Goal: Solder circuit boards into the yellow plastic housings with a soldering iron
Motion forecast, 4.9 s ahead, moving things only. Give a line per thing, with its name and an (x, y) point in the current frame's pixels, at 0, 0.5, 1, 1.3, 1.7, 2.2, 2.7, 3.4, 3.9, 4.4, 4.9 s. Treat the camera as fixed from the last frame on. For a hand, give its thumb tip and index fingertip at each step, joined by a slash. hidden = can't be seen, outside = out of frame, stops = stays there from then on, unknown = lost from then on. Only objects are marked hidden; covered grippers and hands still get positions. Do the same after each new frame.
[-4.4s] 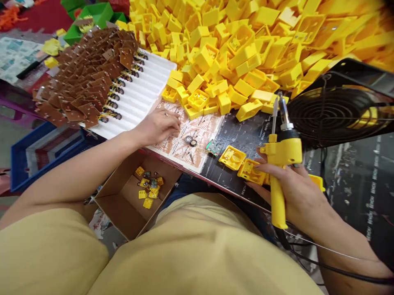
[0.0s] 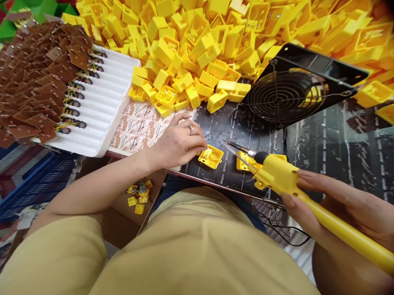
yellow soldering iron: (280, 176) (287, 175) (264, 183) (250, 181) (269, 181) (274, 183) (262, 166) (248, 148) (253, 147) (257, 146) (276, 153)
hinged yellow plastic housing: (262, 162) (262, 162) (262, 162) (262, 162) (262, 162) (262, 162) (262, 162) (226, 159) (230, 159) (232, 158) (247, 166)
hinged yellow plastic housing: hidden hidden hidden hidden hidden hidden hidden (167, 100) (194, 123) (203, 143) (217, 153)
left hand: (204, 144)/(204, 149) (201, 146)/(203, 150) (202, 145)/(201, 148) (204, 145)/(200, 149) (203, 144)/(200, 149) (202, 144)/(199, 149) (203, 143)/(204, 139) (171, 120)/(165, 98) (190, 140)/(195, 123) (207, 155)/(211, 132) (212, 153)/(233, 146)
right hand: (280, 194)/(301, 171) (290, 190)/(310, 170) (269, 202)/(282, 196) (254, 197)/(268, 200) (258, 221)/(270, 202) (270, 199)/(280, 198) unknown

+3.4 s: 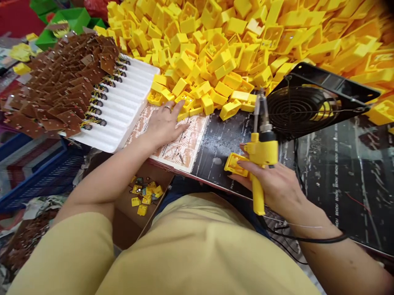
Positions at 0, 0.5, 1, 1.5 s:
yellow soldering iron: (262, 156) (267, 154) (270, 154) (290, 162)
hinged yellow plastic housing: (238, 165) (243, 164) (245, 164) (260, 172)
hinged yellow plastic housing: (183, 105) (209, 127) (216, 147) (230, 158)
left hand: (186, 124)/(181, 103) (204, 143)/(210, 128) (220, 159)/(224, 138) (225, 158)/(246, 153)
right hand: (238, 172)/(238, 163) (240, 173)/(243, 163) (242, 173)/(246, 161) (253, 179)/(260, 167)

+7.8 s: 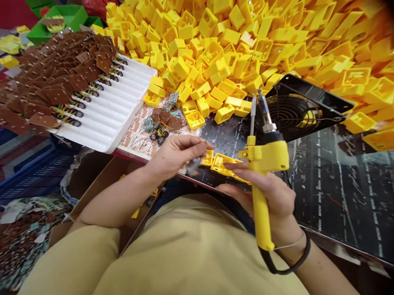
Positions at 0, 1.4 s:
yellow soldering iron: (265, 160) (263, 187)
left hand: (216, 152)/(211, 152) (200, 155)/(200, 157)
right hand: (224, 182)/(232, 172) (263, 201)/(275, 192)

